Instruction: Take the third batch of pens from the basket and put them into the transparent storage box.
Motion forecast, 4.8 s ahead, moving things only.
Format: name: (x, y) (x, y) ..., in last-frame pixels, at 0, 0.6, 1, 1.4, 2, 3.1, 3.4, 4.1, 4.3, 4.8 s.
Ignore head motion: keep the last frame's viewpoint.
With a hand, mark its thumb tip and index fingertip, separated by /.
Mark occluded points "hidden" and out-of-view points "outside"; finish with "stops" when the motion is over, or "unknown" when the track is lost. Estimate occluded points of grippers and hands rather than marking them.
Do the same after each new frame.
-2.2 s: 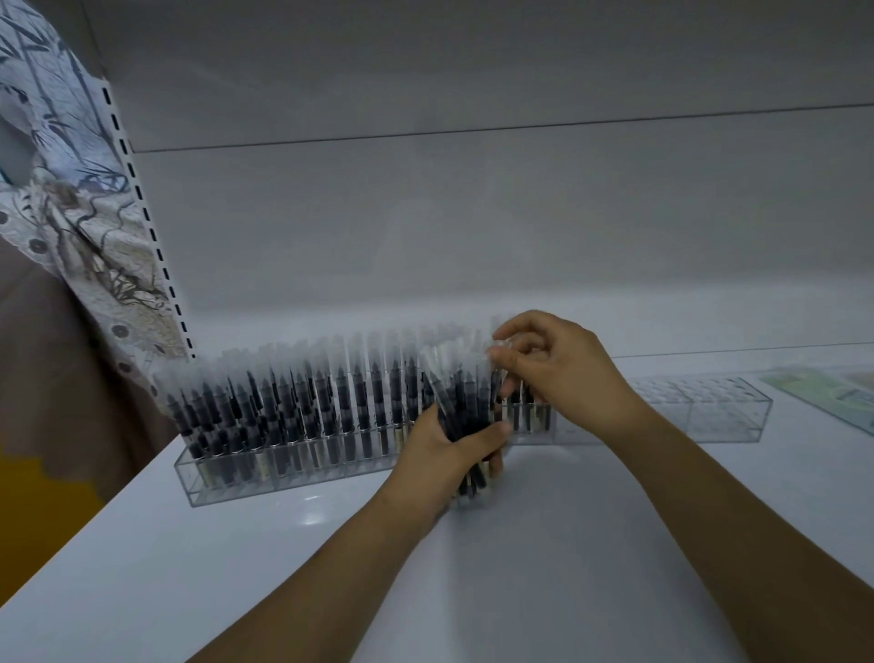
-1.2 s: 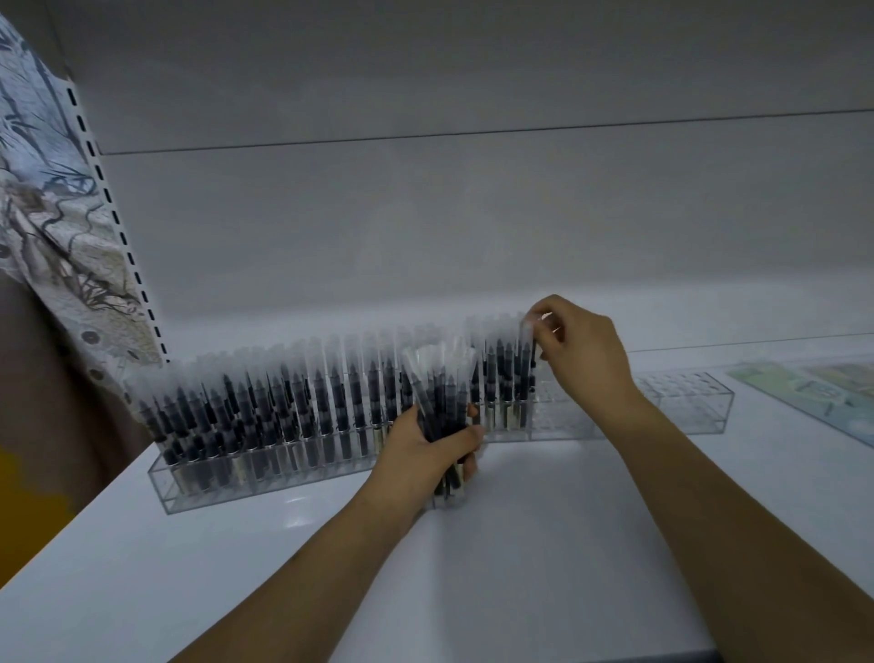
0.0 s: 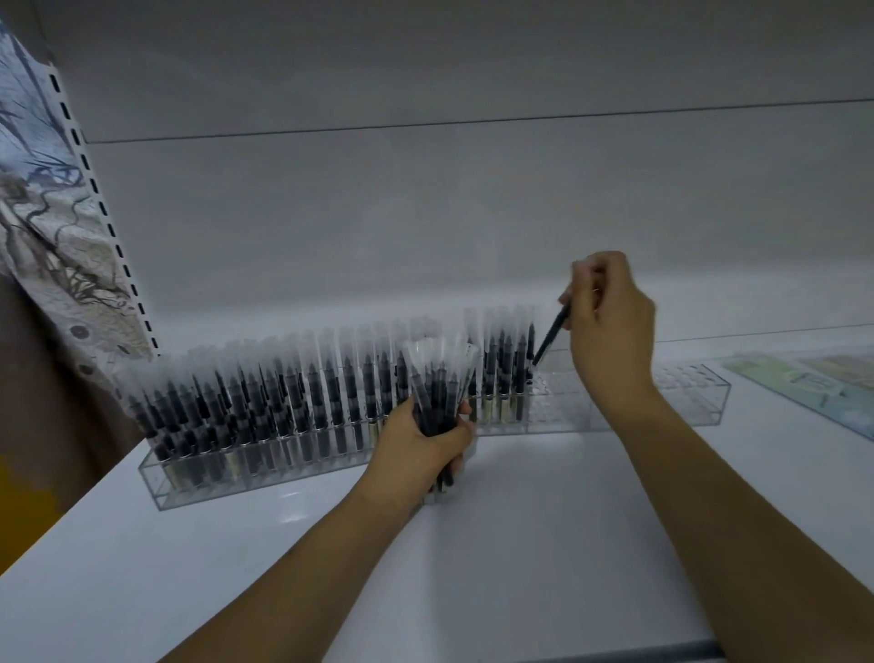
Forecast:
bundle of black pens with clear caps: (438, 406) (435, 406) (443, 418) (449, 410) (440, 409) (455, 410) (457, 397) (493, 383) (483, 383) (492, 386)
black pen with clear cap: (554, 329) (530, 366) hidden hidden hidden hidden hidden hidden hidden hidden
black pen with clear cap: hidden hidden hidden (569, 297) (542, 335) hidden hidden hidden hidden hidden
black pen with clear cap: hidden hidden hidden hidden hidden (485, 399) (557, 298) (568, 326) (547, 351) (552, 367)
left hand: (468, 422)/(468, 415) (469, 420)/(466, 411) (470, 431)/(463, 427) (474, 424)/(472, 419) (468, 414)/(464, 416) (492, 418)/(489, 414) (490, 403)/(491, 404) (521, 380)/(518, 388) (511, 374)/(507, 383) (520, 374)/(524, 374)
right hand: (580, 266)/(573, 272) (533, 294)/(550, 324) (408, 366)/(420, 350) (624, 236)/(599, 241) (552, 274)/(545, 290) (471, 352)/(492, 378) (607, 221)/(586, 244) (587, 287)/(578, 292) (547, 315)/(547, 328) (532, 319)/(534, 336)

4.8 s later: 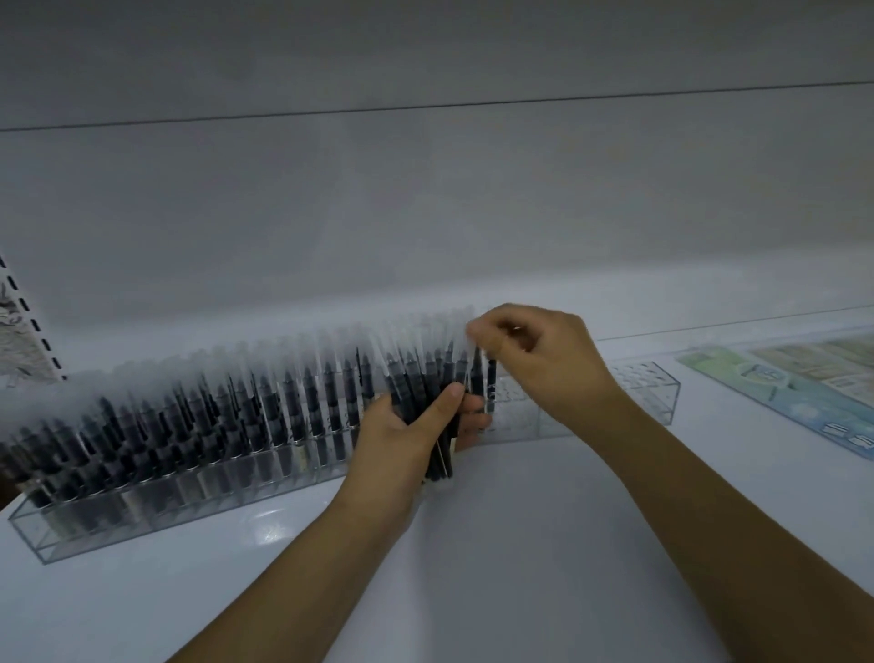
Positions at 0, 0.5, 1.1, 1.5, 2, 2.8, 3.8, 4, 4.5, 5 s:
bundle of black pens with clear caps: (427, 399) (419, 393) (421, 390) (418, 391) (415, 385) (421, 389) (423, 393) (438, 396) (439, 394) (428, 391)
black pen with clear cap: hidden (531, 326) (492, 357) (496, 367) hidden hidden hidden hidden hidden hidden
black pen with clear cap: hidden hidden hidden hidden (502, 331) (495, 369) hidden hidden hidden hidden
left hand: (457, 385)/(464, 384) (447, 383)/(456, 389) (449, 375)/(451, 378) (448, 375)/(454, 382) (440, 372)/(451, 379) (448, 370)/(454, 383) (448, 367)/(451, 404) (470, 376)/(472, 410) (464, 380)/(481, 392) (465, 381)/(483, 399)
right hand: (466, 325)/(472, 342) (575, 261)/(558, 278) (486, 306)/(495, 321) (496, 308)/(512, 336) (541, 278)/(524, 294) (502, 310)/(524, 344) (510, 315)/(515, 341) (505, 318)/(516, 351) (543, 269)/(531, 308) (588, 255)/(558, 285)

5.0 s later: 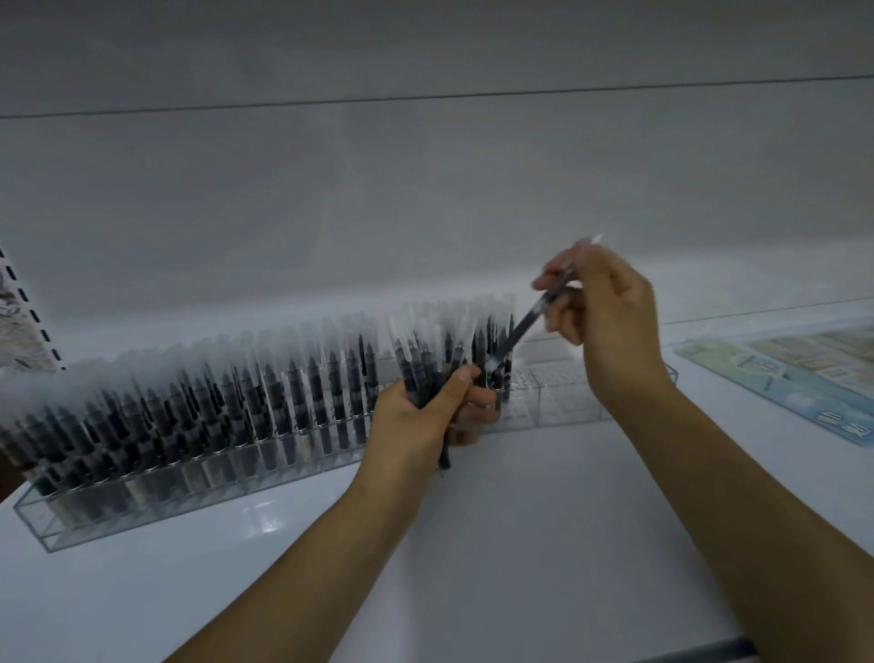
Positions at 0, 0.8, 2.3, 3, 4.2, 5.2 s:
bundle of black pens with clear caps: (432, 380) (442, 384) (434, 392) (442, 399) (432, 394) (445, 389)
black pen with clear cap: (541, 305) (512, 361) hidden hidden hidden hidden
black pen with clear cap: hidden hidden hidden (459, 374) (526, 361) hidden
left hand: (468, 370)/(486, 387) (467, 367)/(468, 370) (463, 363)/(461, 372) (465, 358)/(470, 378) (446, 373)/(446, 390) (461, 360)/(469, 386)
right hand: (590, 245)/(560, 275) (514, 304)/(534, 344) (511, 307)/(524, 334) (469, 342)/(477, 359) (528, 309)/(528, 329) (480, 323)/(486, 347)

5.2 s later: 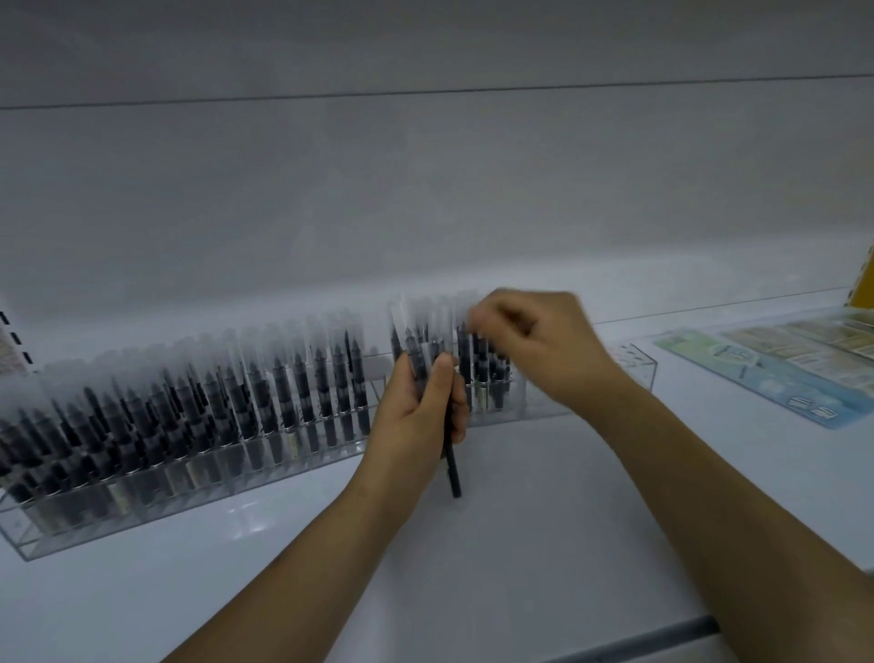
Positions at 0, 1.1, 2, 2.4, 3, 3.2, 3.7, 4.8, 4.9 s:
bundle of black pens with clear caps: (432, 383) (434, 390) (428, 388) (430, 390) (439, 382) (440, 382) (453, 381) (449, 394) (449, 395)
black pen with clear cap: hidden hidden (555, 305) (516, 337) hidden hidden hidden hidden hidden
black pen with clear cap: hidden hidden hidden hidden hidden (452, 380) (544, 314) hidden hidden
black pen with clear cap: hidden hidden hidden hidden hidden hidden hidden (525, 314) (579, 305)
left hand: (448, 354)/(455, 380) (443, 369)/(450, 367) (442, 356)/(463, 345) (442, 357)/(458, 364) (451, 357)/(474, 374) (457, 360)/(483, 380) (456, 359)/(478, 399) (445, 377)/(459, 386) (445, 384)/(458, 385)
right hand: (465, 317)/(472, 340) (513, 311)/(522, 335) (573, 237)/(560, 270) (504, 299)/(517, 323) (466, 319)/(472, 342) (457, 323)/(456, 341) (566, 260)/(557, 271) (588, 246)/(562, 271) (625, 232)/(599, 265)

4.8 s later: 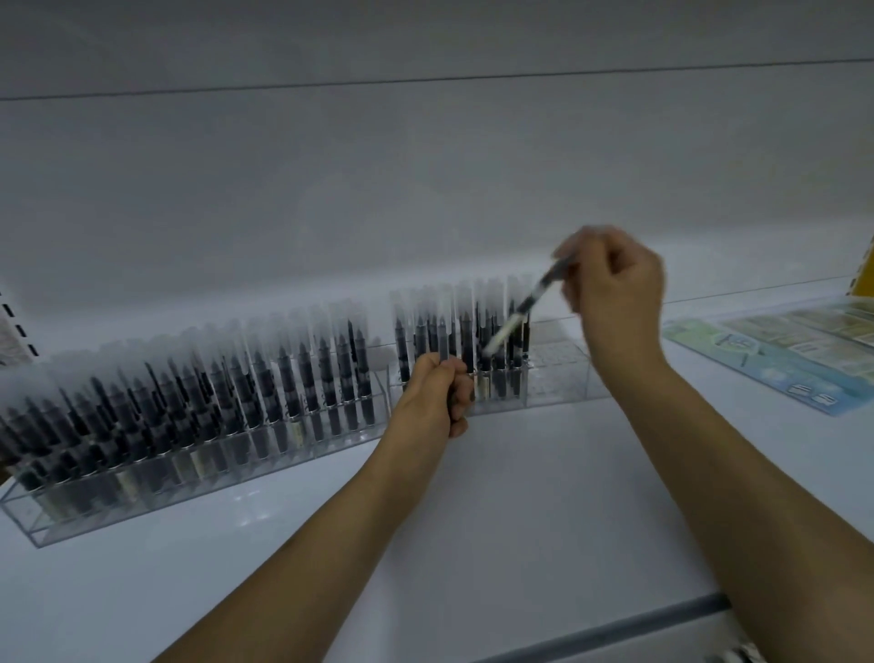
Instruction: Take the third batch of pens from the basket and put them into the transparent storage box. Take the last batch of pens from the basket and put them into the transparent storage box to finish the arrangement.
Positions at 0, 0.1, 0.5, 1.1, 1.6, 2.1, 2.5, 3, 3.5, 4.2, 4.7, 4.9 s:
black pen with clear cap: (527, 303) (582, 294) (532, 324) (525, 335) hidden hidden hidden hidden hidden hidden hidden hidden
black pen with clear cap: hidden hidden hidden (475, 362) (559, 300) (534, 340) (531, 336) hidden hidden hidden hidden hidden
left hand: (447, 367)/(462, 375) (448, 374)/(461, 374) (462, 376)/(478, 382) (475, 365)/(497, 375) (479, 391)/(480, 359) (473, 409)/(473, 370) (464, 418)/(468, 363) (163, 504)/(132, 408) unknown
right hand: (591, 235)/(565, 260) (628, 220)/(601, 254) (532, 276)/(537, 302) (532, 251)/(524, 309) (569, 256)/(561, 276) (525, 320)/(544, 336) (559, 240)/(570, 287) (119, 355)/(187, 246) unknown

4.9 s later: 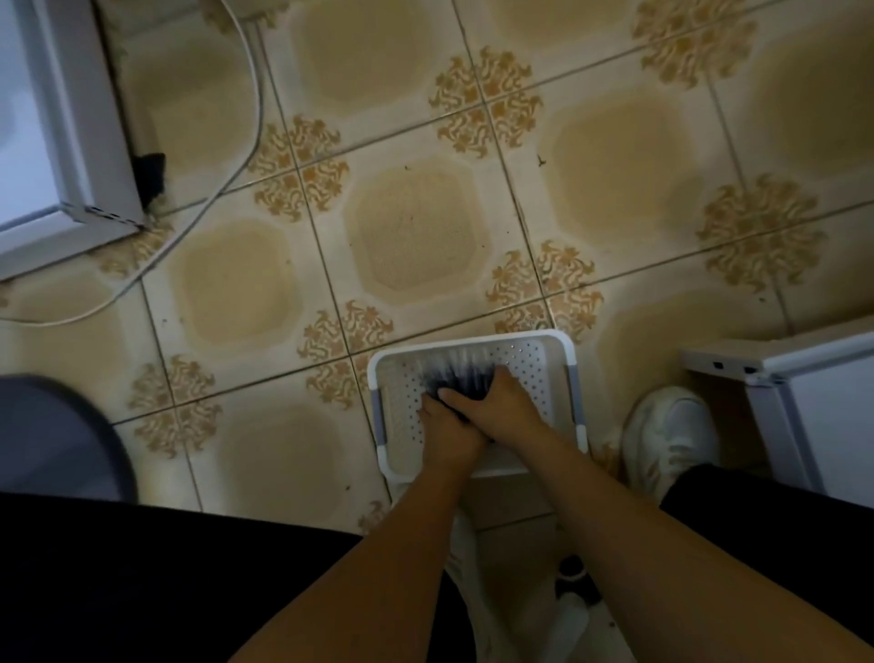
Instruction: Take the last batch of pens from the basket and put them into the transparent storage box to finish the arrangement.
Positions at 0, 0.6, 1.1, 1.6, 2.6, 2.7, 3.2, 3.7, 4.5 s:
bundle of black pens with clear caps: (460, 387) (463, 400) (492, 387) hidden hidden hidden hidden hidden hidden
left hand: (497, 385)/(439, 383) (478, 404)/(456, 390) (522, 389)/(517, 372) unknown
right hand: (440, 388)/(488, 366) (436, 385)/(454, 387) (446, 353)/(481, 374) unknown

